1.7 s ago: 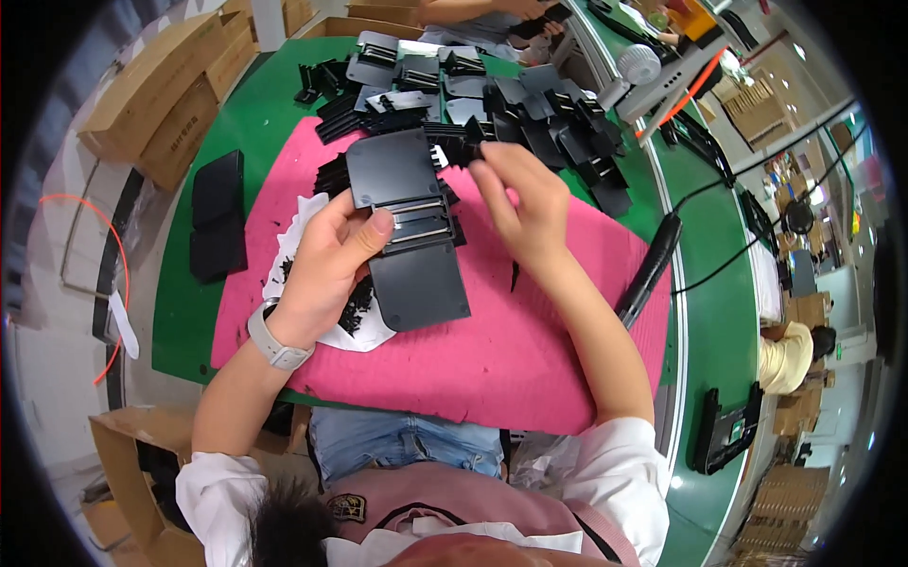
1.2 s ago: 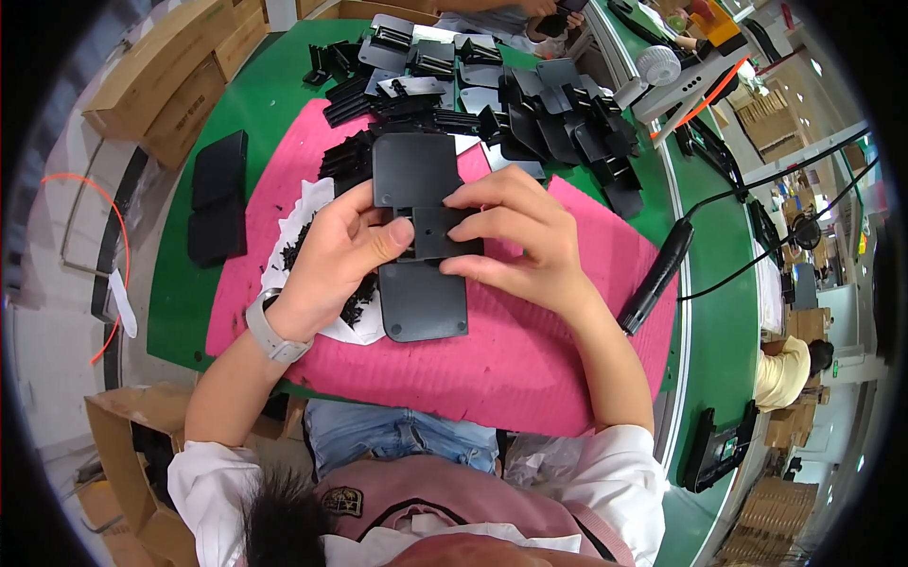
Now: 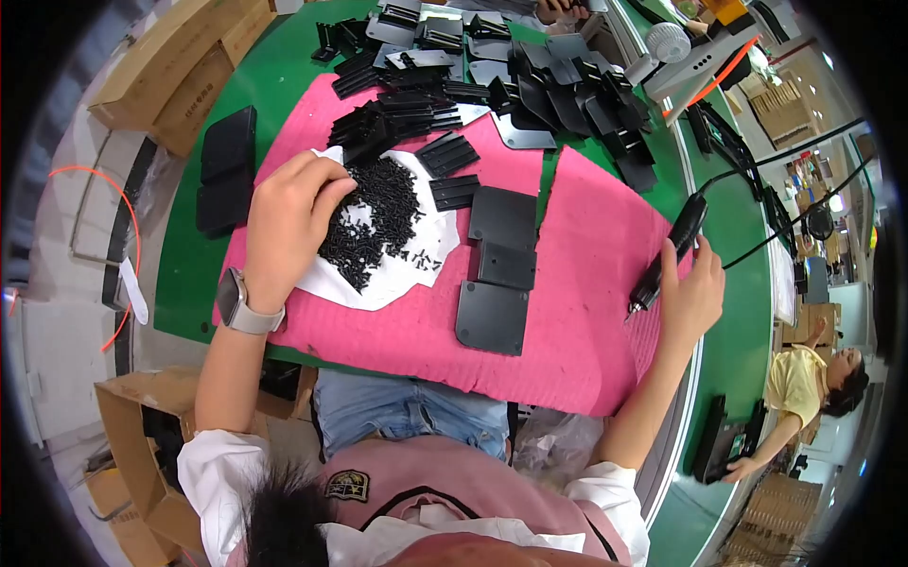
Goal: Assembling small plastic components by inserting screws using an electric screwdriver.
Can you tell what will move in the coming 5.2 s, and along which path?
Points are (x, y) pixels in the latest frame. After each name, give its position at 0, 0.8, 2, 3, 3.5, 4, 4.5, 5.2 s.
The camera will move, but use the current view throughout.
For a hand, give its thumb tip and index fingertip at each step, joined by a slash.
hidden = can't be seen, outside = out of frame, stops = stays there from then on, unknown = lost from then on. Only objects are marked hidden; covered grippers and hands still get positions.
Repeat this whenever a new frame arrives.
black electric screwdriver: (670, 252) (735, 239) (714, 249) (701, 257) (688, 242) (696, 263) (694, 287) (721, 260)
black hinged plastic stand: (498, 269) (498, 269) (501, 271) (496, 290) (494, 290) (502, 277) (502, 277) (499, 270)
left hand: (350, 184)/(340, 182) (444, 193)/(458, 201) (467, 270)/(472, 262) (483, 266)/(487, 251) (482, 267)/(486, 251) (460, 228)/(469, 227) (463, 235)/(473, 242) (475, 274)/(471, 220)
right hand: (668, 242)/(694, 235) (799, 237)/(738, 116) (733, 227)/(687, 156) (543, 233)/(551, 173) (528, 234)/(539, 183) (769, 289)/(740, 205) (758, 327)/(729, 238) (739, 257)/(700, 190)

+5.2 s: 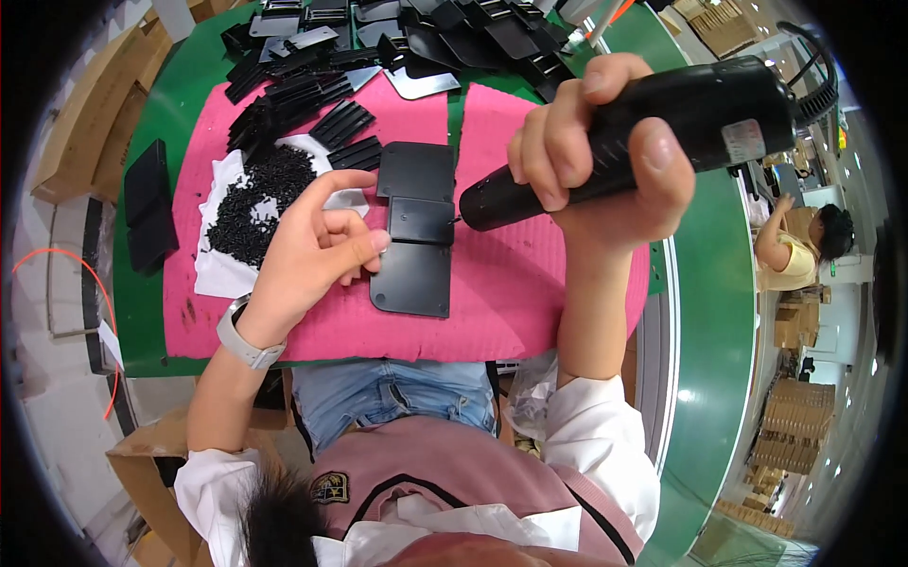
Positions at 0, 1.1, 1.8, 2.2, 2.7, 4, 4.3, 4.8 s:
black electric screwdriver: (631, 139) (603, 114) (594, 146) (591, 113) (600, 110) stops
black hinged plastic stand: (414, 228) (413, 229) (420, 206) (420, 206) (434, 215) hidden hidden hidden
left hand: (388, 240)/(378, 185) (381, 231)/(371, 190) (445, 354)/(480, 309) (485, 331)/(499, 267) (478, 351)/(474, 313) (169, 506)/(163, 499) (182, 490)/(186, 485) (95, 271)/(92, 253)
right hand: (674, 142)/(596, 71) (503, 147)/(487, 104) (568, 126)/(584, 116) (566, 86)/(579, 86) (455, 177)/(411, 160) (299, 339)/(290, 323) (409, 57)/(411, 19) (492, 40)/(516, 4)

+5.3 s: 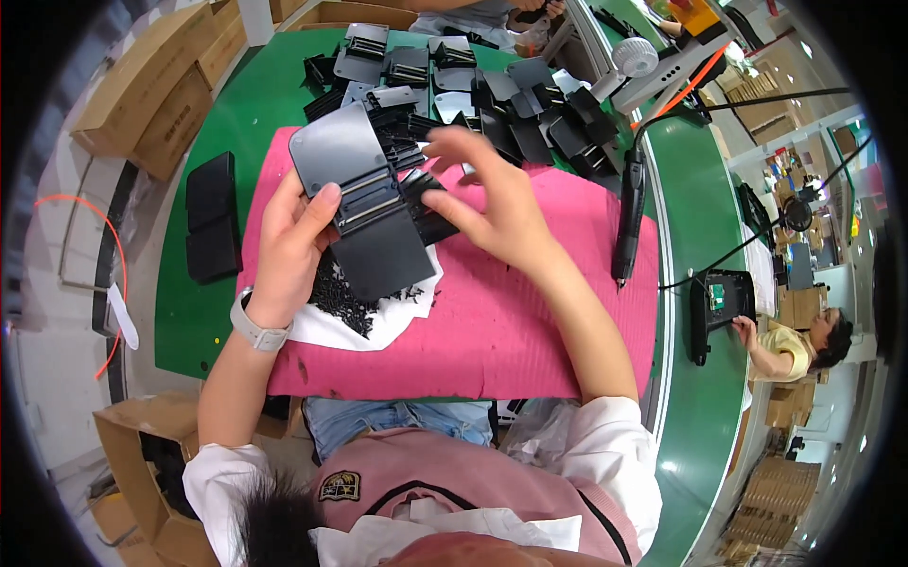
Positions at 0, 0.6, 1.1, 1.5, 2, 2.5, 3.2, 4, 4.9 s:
black electric screwdriver: (630, 215) (630, 215) (630, 215) (630, 215) (630, 215) (626, 208) (658, 231) (599, 325) (641, 257)
black hinged plastic stand: (362, 201) (363, 212) (387, 241) (484, 285) stops
small black cover plate: hidden (452, 180) (392, 250) (490, 283) stops
left hand: (332, 182)/(342, 161) (344, 194)/(352, 170) (381, 234)/(381, 188) (334, 257)/(322, 239) (329, 240)/(318, 235) (319, 229)/(314, 229) (386, 245)/(390, 251) (446, 305)/(453, 300) (474, 280)/(465, 254)
right hand: (427, 211)/(419, 156) (460, 171)/(451, 166) (400, 224)/(410, 177) (506, 252)/(522, 224) (632, 246)/(653, 238) (605, 239)/(628, 236) (667, 223)/(658, 169) (697, 377)/(681, 296) (605, 258)/(608, 227)

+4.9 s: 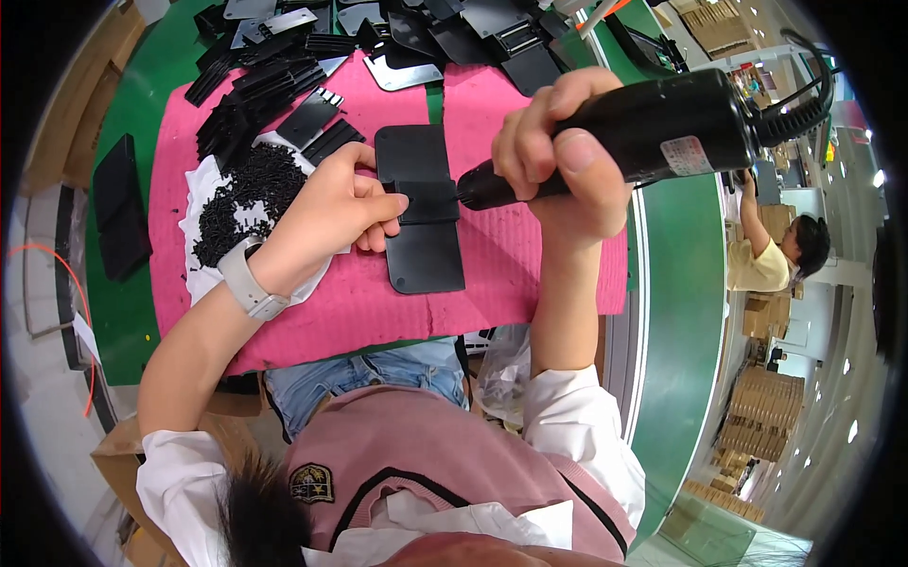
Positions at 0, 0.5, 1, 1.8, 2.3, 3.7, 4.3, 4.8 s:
black electric screwdriver: (617, 139) (612, 139) (614, 154) (591, 191) (596, 186) (592, 154) (596, 173) (596, 173)
black hinged plastic stand: (420, 207) (421, 208) (418, 207) (418, 200) (418, 200) (419, 206) (430, 214) (301, 310)
left hand: (404, 200)/(393, 172) (404, 202)/(393, 173) (402, 204)/(389, 173) (399, 228)/(408, 215) (407, 203)/(414, 177) (406, 215)/(384, 183) (413, 249)/(436, 220) (252, 296)/(275, 257)
right hand: (568, 137)/(566, 100) (560, 139)/(541, 94) (530, 154)/(540, 121) (715, 199)/(678, 126) (712, 184)/(677, 112) (536, 164)/(519, 72) (461, 241)/(419, 175) (413, 349)/(407, 322)

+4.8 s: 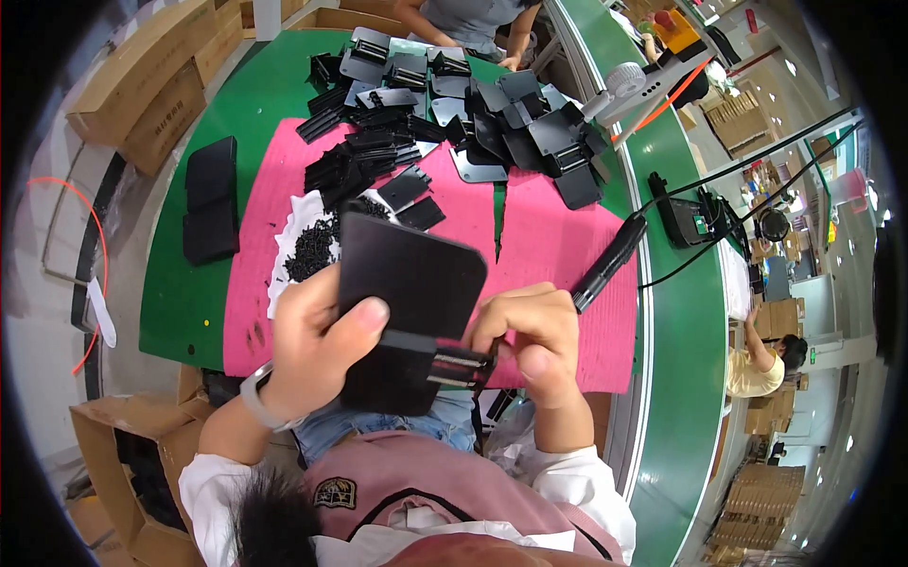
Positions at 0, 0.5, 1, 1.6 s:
black hinged plastic stand: (407, 326) (77, 472) hidden hidden
black hinged plastic stand: (567, 160) (567, 160) (584, 154) (428, 186)
left hand: (379, 304)/(393, 284) (78, 483)/(81, 467) (48, 339)/(51, 326) (391, 166)/(390, 145)
right hand: (500, 357)/(483, 350) (555, 178)/(559, 167) (573, 174)/(602, 148) (428, 215)/(447, 163)

